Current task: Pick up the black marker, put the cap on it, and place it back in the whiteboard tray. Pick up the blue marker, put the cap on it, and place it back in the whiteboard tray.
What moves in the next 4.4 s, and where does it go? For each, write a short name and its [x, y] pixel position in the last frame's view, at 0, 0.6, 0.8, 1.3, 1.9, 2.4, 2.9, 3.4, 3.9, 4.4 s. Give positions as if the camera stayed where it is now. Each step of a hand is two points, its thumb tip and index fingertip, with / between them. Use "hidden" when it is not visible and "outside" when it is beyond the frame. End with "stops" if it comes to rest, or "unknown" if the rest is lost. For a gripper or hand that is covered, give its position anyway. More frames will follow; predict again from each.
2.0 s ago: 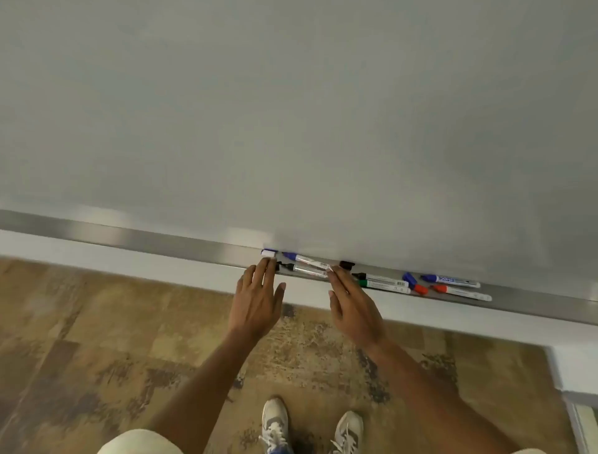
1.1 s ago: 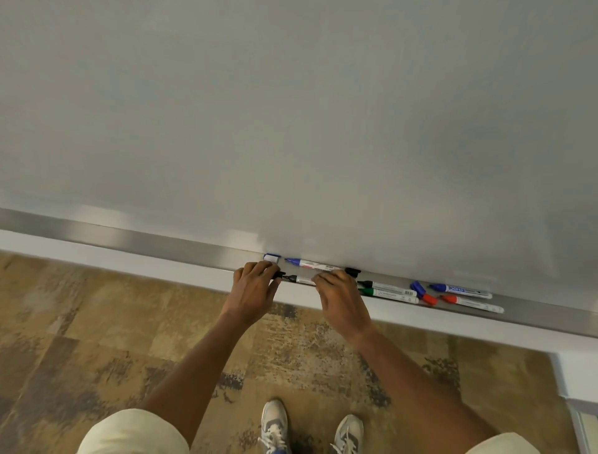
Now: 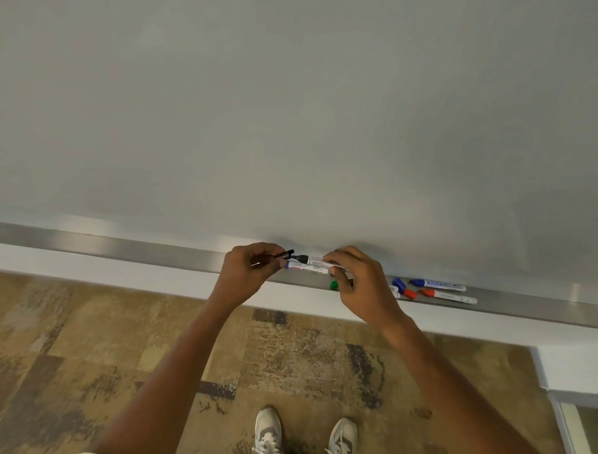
black marker: [320, 262] [359, 253] [356, 258] [344, 263] [329, 265] [293, 277] stops
black marker cap: [283, 255] [302, 250] [304, 250] [317, 259] [305, 261] [272, 273] [271, 278] stops
blue marker with red logo: [308, 268] [308, 268] [308, 268] [308, 268] [308, 268] [308, 268] [308, 268] [308, 268] [296, 266] [295, 268]
left hand: [282, 261]/[282, 252] [295, 254]/[294, 238] [300, 254]/[300, 237] [304, 257]/[305, 247] [295, 257]/[295, 252] [262, 263]/[261, 268] [262, 271]/[262, 272] [259, 262]/[257, 263] stops
right hand: [335, 267]/[325, 257] [379, 262]/[368, 246] [373, 267]/[362, 250] [353, 274]/[345, 254] [336, 273]/[332, 253] [318, 281]/[306, 270] [317, 284]/[304, 278] [319, 285]/[310, 278] [324, 289]/[314, 280] [320, 277]/[310, 273]

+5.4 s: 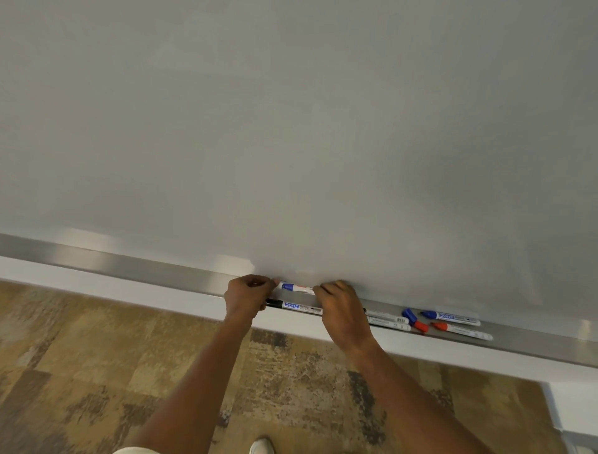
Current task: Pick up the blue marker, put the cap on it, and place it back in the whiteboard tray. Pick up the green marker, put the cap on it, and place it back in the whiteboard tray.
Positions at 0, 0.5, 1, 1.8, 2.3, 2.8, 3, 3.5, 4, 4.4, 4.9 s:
blue marker with red logo: [304, 289] [333, 280] [395, 281] [397, 309] [402, 321] [372, 295] [329, 287] [301, 294] [299, 299] [299, 300] [312, 310]
white cap with blue clip: [277, 284] [278, 262] [301, 250] [328, 272] [343, 282] [324, 268] [292, 270] [277, 287] [276, 295] stops
left hand: [276, 280]/[269, 284] [269, 265]/[270, 257] [288, 255]/[290, 244] [319, 281]/[316, 262] [331, 282]/[334, 276] [312, 264]/[312, 257] [283, 268]/[282, 257] [272, 279]/[273, 278] [269, 289]/[275, 291] [270, 288]/[274, 290] [286, 282]/[286, 278]
right hand: [334, 308]/[318, 295] [360, 309]/[355, 285] [421, 303]/[414, 271] [423, 319]/[407, 291] [394, 318]/[386, 289] [366, 299]/[363, 271] [354, 294]/[346, 277] [327, 298]/[319, 298] [327, 305]/[318, 307] [326, 306]/[317, 303] [360, 307]/[353, 301]

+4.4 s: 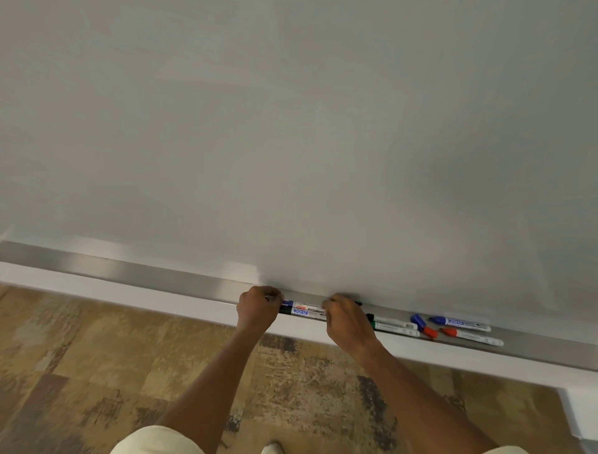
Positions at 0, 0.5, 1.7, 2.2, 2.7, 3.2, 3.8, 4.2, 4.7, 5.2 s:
blue marker with red logo: [307, 307] [320, 317] stops
green marker: [395, 330] [395, 330] [393, 333] [416, 322] [524, 289] [524, 345] [521, 370] [499, 352] [409, 322] [380, 325]
green marker cap: [353, 321] [353, 321] [355, 323] [361, 307] [409, 270] [410, 297] [439, 325] [438, 327] [375, 314] [353, 320]
left hand: [278, 295]/[282, 296] [294, 289]/[294, 285] [352, 322]/[355, 315] [356, 313]/[357, 302] [395, 279]/[395, 259] [392, 299]/[391, 275] [412, 315]/[408, 292] [411, 319]/[407, 302] [361, 307]/[360, 302] [352, 315]/[353, 307]
right hand: [335, 312]/[325, 309] [368, 313]/[361, 307] [401, 337]/[387, 325] [421, 325]/[405, 310] [492, 287]/[479, 262] [484, 322]/[471, 296] [482, 337]/[471, 307] [473, 327]/[456, 304] [427, 322]/[414, 307] [400, 329]/[389, 316]

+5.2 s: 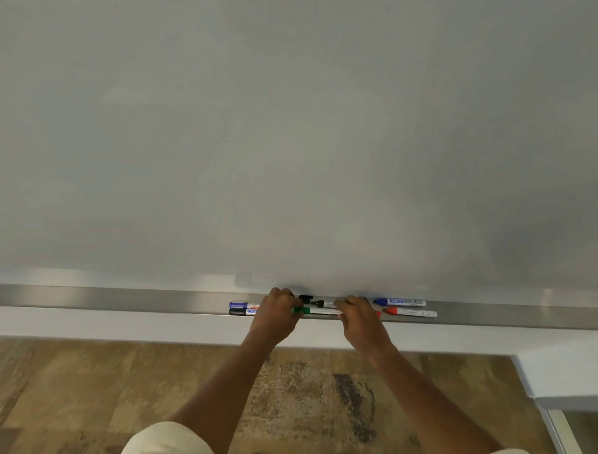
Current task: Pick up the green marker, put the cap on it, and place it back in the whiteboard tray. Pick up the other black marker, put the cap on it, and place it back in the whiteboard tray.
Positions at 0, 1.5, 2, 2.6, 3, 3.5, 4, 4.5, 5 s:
black marker: [330, 304] [334, 301] [336, 300] [354, 266] [366, 256] [357, 290] [355, 301] [342, 276] [320, 291]
black marker cap: [305, 299] [306, 299] [304, 301] [308, 267] [298, 243] [310, 272] [313, 278] [309, 264] [297, 289]
left hand: [301, 307]/[303, 300] [301, 300]/[304, 302] [301, 298]/[302, 301] [308, 274]/[307, 263] [292, 251]/[292, 230] [298, 281]/[294, 256] [296, 278]/[299, 267] [297, 267]/[298, 255] [293, 288]/[296, 281]
right hand: [345, 313]/[336, 303] [354, 314]/[346, 309] [356, 318]/[348, 308] [373, 276]/[369, 264] [398, 268]/[389, 245] [387, 290]/[374, 268] [358, 293]/[348, 277] [345, 275]/[336, 262] [344, 293]/[333, 287]

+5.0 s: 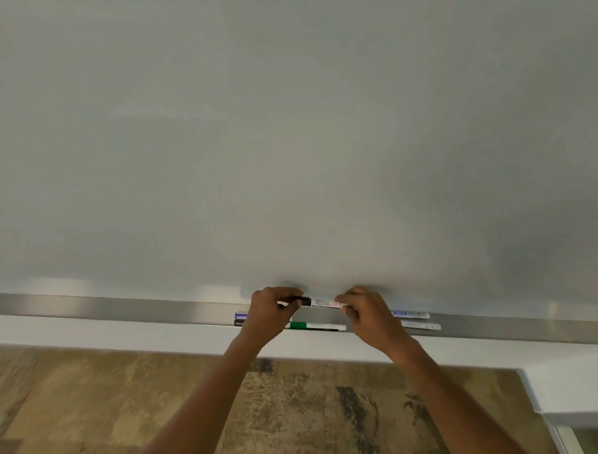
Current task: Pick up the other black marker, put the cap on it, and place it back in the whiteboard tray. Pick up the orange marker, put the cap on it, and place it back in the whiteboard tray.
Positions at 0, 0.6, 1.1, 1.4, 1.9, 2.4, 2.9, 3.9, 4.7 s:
black marker: [325, 303] [323, 310] [323, 314] [320, 315] [319, 316] [338, 318] stops
black marker cap: [302, 301] [306, 316] [305, 318] [300, 316] stops
left hand: [298, 300]/[301, 293] [298, 307]/[303, 313] [295, 310]/[300, 317] [274, 314]/[286, 310] [276, 316]/[285, 313] [282, 314]/[287, 308] [341, 311]/[344, 304] [376, 331]/[378, 325] [375, 331]/[377, 327]
right hand: [348, 305]/[337, 299] [346, 317]/[336, 315] [347, 319]/[334, 315] [347, 320]/[331, 310] [346, 323]/[329, 310] [349, 325]/[330, 308] [397, 326]/[392, 315] [421, 343]/[406, 329] [420, 334]/[404, 320]

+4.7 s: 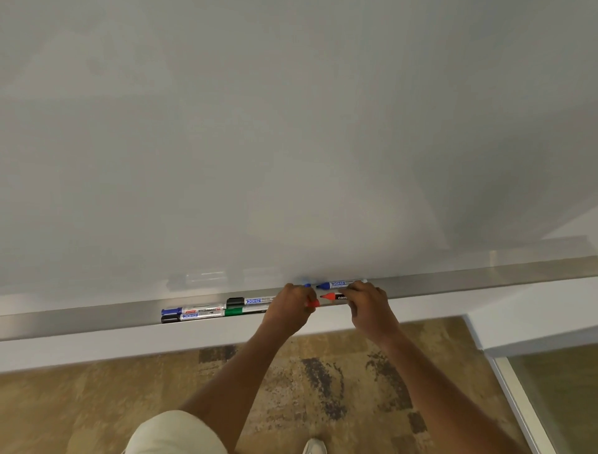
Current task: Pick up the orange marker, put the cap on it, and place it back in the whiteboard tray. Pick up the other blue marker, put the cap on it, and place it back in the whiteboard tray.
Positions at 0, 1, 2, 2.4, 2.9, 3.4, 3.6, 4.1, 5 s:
orange marker: [341, 296] [303, 258] [305, 263] [320, 294] [316, 304] [314, 304] [312, 304] [322, 302] [322, 302]
orange marker cap: [313, 303] [262, 258] [282, 261] [299, 296] [301, 305] [299, 305] [298, 306] hidden hidden
left hand: [312, 305]/[314, 300] [254, 263]/[257, 246] [271, 259]/[274, 253] [297, 294]/[297, 291] [298, 299]/[299, 297] [301, 299]/[295, 300] [300, 301]/[295, 300] [301, 292]/[312, 288] [295, 291]/[303, 291]
right hand: [355, 302]/[340, 290] [319, 270]/[307, 246] [314, 270]/[306, 252] [336, 296]/[325, 286] [329, 301]/[323, 299] [324, 307]/[318, 296] [321, 310]/[317, 295] [352, 295]/[345, 291] [357, 303]/[351, 298]

